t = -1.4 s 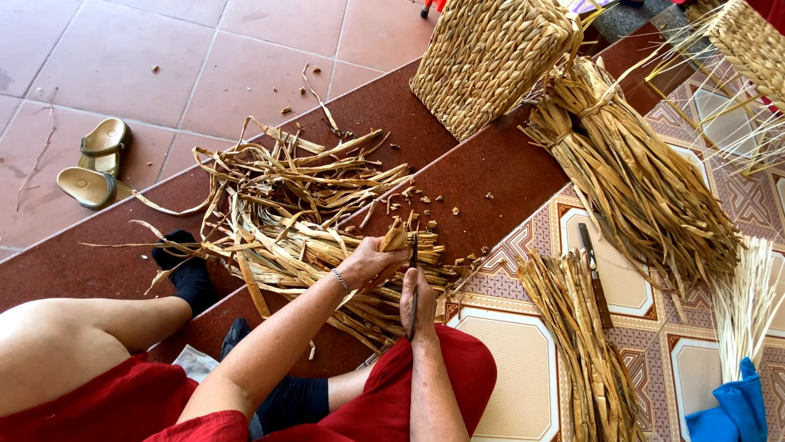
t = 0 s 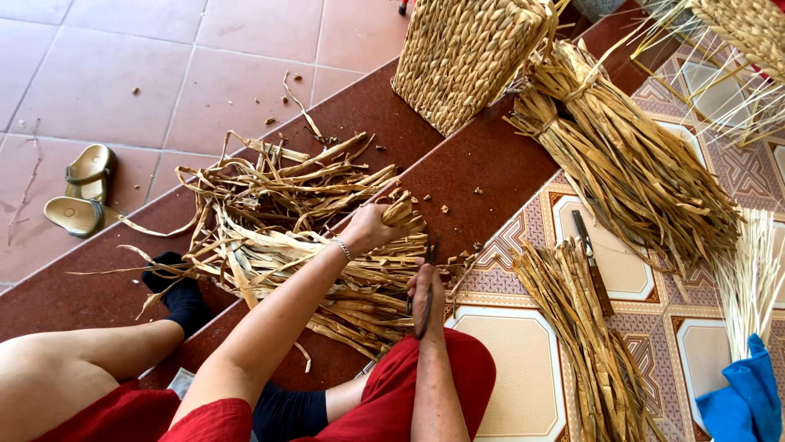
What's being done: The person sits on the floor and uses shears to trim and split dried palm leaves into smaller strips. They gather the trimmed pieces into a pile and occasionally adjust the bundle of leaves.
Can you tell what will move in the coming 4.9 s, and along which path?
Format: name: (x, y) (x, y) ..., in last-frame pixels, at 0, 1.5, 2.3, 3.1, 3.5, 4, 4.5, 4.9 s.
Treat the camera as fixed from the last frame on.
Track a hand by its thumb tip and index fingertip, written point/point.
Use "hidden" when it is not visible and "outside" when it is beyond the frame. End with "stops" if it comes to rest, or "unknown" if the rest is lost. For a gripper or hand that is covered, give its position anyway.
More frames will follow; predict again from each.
black metal shears: (424, 295) (412, 287) (449, 282) (456, 282) (428, 274) (413, 272) (416, 275) (392, 275)
small bunch of dried leaf strips: (350, 236) (346, 248) (305, 255) (314, 261) (318, 269) (318, 288) (321, 256) (307, 249)
left hand: (408, 234)/(395, 232) (405, 253)/(400, 255) (357, 257)/(356, 259) (368, 267)/(365, 266) (363, 271)/(357, 264) (367, 305)/(372, 293) (381, 244)/(379, 240) (378, 239)/(377, 234)
right hand: (430, 265)/(414, 259) (414, 272)/(399, 275) (448, 261)/(438, 263) (451, 260)/(449, 268) (426, 260)/(417, 255) (387, 272)/(402, 257) (383, 266)/(399, 253) (366, 268)/(376, 255)

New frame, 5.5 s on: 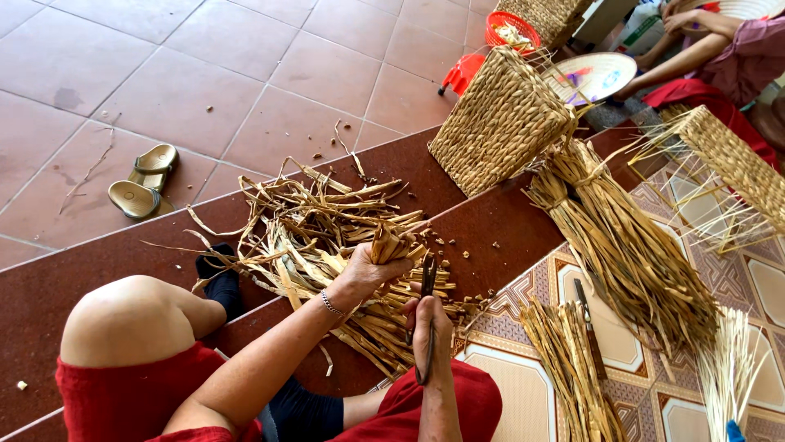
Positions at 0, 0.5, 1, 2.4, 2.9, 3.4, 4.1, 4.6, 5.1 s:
black metal shears: (426, 307) (422, 314) (439, 313) (422, 316) (436, 310) (403, 310) (407, 324) stops
small bunch of dried leaf strips: (356, 264) (359, 271) (365, 273) (368, 277) (371, 270) (355, 192) (279, 91) (417, 106) (381, 102)
left hand: (409, 264)/(410, 264) (412, 276)/(409, 278) (416, 276)/(411, 282) (415, 283)/(413, 290) (413, 281)/(412, 279) (409, 175)/(414, 163) outside (511, 35)/(506, 19) unknown
right hand: (430, 298)/(412, 286) (421, 296)/(411, 288) (441, 298)/(424, 293) (424, 303)/(410, 318) (431, 290)/(425, 302) (402, 313)/(422, 296) (338, 329)/(356, 281) (355, 224)/(409, 154) (455, 207)/(463, 210)

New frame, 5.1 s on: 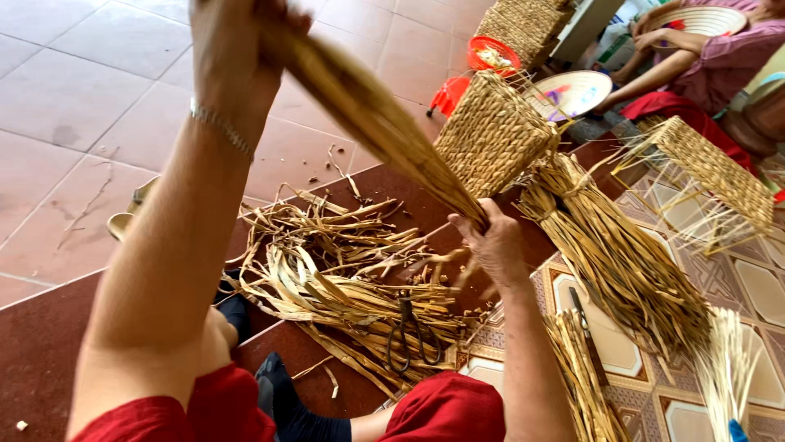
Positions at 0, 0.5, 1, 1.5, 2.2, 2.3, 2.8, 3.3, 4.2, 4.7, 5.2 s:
black metal shears: (408, 331) (408, 331) (408, 331) (408, 331) (404, 328) (408, 326) (422, 324) (441, 307) (436, 278) (470, 290) (487, 288)
small bunch of dried leaf strips: (374, 123) (371, 288) (387, 309) (387, 300) (359, 240) (354, 230) (345, 226) (357, 239) (361, 256) (359, 261) (357, 262)
right hand: (453, 217)/(460, 218) (455, 283)/(465, 293) (443, 292)/(443, 300) (460, 275)/(456, 266) (399, 343)/(416, 327) (401, 342)/(418, 326) (415, 327)/(428, 319) (447, 304)/(436, 276) (424, 283)/(443, 261) (472, 280)/(458, 269) (492, 280)/(469, 274)

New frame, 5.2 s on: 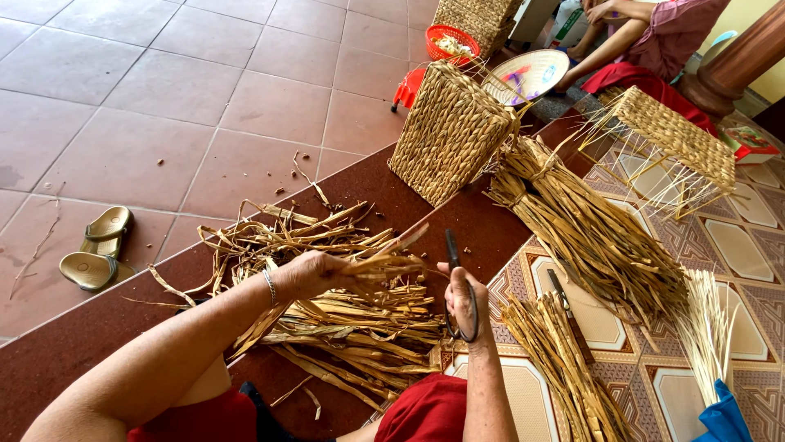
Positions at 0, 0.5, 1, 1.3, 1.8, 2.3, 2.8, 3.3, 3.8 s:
black metal shears: (459, 282) (428, 337) (396, 316) (401, 323) (388, 341) (359, 318) (357, 326) (340, 312) (358, 323)
small bunch of dried leaf strips: (325, 275) (306, 241) (301, 244) (300, 245) (289, 239) (283, 235) (278, 231) (276, 237) (266, 229)
left hand: (351, 283)/(357, 279) (323, 248)/(331, 249) (317, 253)/(322, 259) (319, 253)/(322, 261) (310, 238)/(311, 248) (307, 233)/(311, 243) (299, 226)/(300, 240) (295, 231)/(300, 249) (281, 229)/(286, 228)
right hand: (463, 274)/(442, 269) (454, 326)/(409, 310) (418, 301)/(379, 294) (421, 308)/(387, 300) (411, 331)/(375, 315) (390, 300)/(344, 301) (379, 306)/(341, 313) (366, 287)/(323, 299) (371, 304)/(346, 305)

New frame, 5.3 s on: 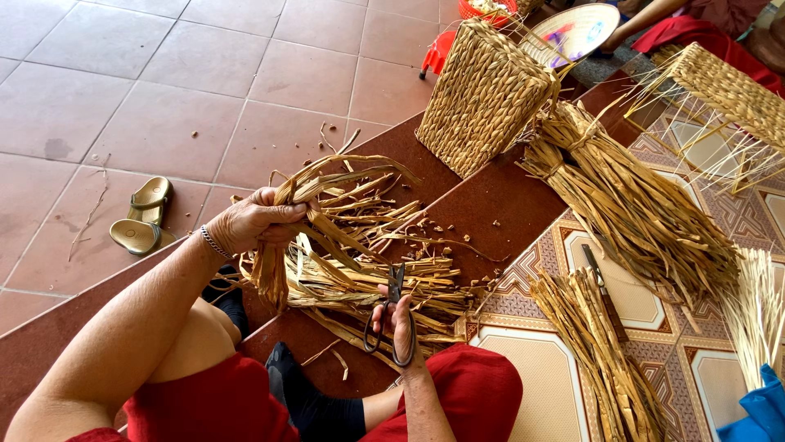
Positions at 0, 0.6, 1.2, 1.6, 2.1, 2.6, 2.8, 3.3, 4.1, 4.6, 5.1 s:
black metal shears: (392, 312) (393, 305) (419, 298) (403, 296) (425, 291) (425, 292) (439, 293) (397, 311) (400, 322) (402, 330) (402, 330)
small bunch of dried leaf strips: (292, 203) (292, 206) (291, 213) (308, 232) (318, 269) (321, 281) (317, 259) (306, 232) (377, 271) (405, 264) (487, 301)
left hand: (301, 207)/(314, 211) (302, 213)/(312, 219) (300, 224)/(311, 228) (310, 255)/(321, 259) (325, 293)/(341, 289) (325, 305)/(341, 298) (332, 277)/(340, 274) (329, 229)/(340, 203) (371, 291)/(388, 231) (362, 310)/(364, 290) (434, 280)/(425, 276)
right hand: (411, 298)/(380, 287) (414, 289)/(378, 276) (433, 287)/(406, 274) (415, 289)/(389, 270) (426, 285)/(408, 274) (427, 282)/(410, 281) (441, 278)/(423, 282) (390, 324)/(406, 302) (384, 270)/(378, 271) (444, 251)/(432, 253) (630, 344)/(618, 339)

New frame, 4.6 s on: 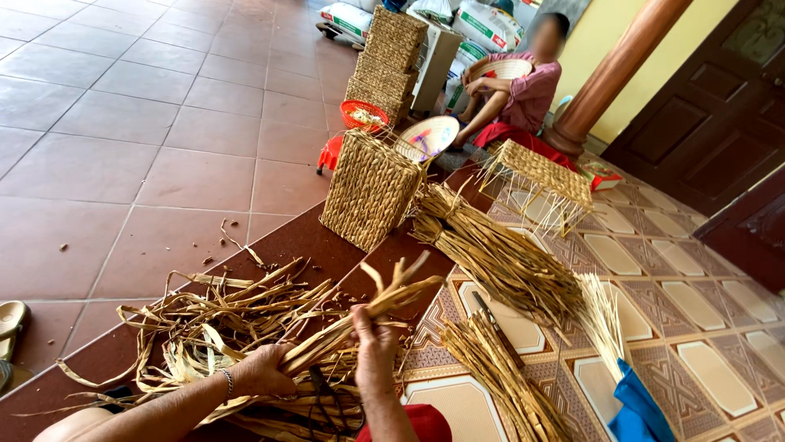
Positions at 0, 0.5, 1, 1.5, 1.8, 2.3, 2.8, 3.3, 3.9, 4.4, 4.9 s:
black metal shears: (326, 395) (326, 395) (326, 395) (326, 395) (326, 395) (326, 395) (313, 385) (419, 345) (423, 348) (461, 353) (465, 360)
small bunch of dried leaf strips: (331, 334) (416, 351) (522, 415) (539, 426) (536, 432) (492, 391) stops
large bunch of dried leaf strips: (276, 399) (276, 399) (276, 399) (276, 399) (276, 399) (276, 399) (276, 399) (281, 380) (231, 296) (320, 282) (295, 358)
left hand: (294, 389)/(294, 368) (360, 343)/(351, 341) (432, 381)/(451, 352) (318, 372)/(323, 349) (294, 376)/(299, 354) (265, 372)/(263, 356) (261, 419)/(273, 337) (259, 414)/(271, 342) (207, 305)/(193, 303) (330, 305)/(310, 297) (288, 355)/(307, 330)
right hand: (363, 311)/(354, 316) (517, 356)/(509, 355) outside outside outside (400, 405)/(402, 395) (326, 409)/(323, 386) (414, 353)/(419, 347) (419, 356)/(427, 350) (455, 361)/(465, 356) (457, 365)/(467, 363)

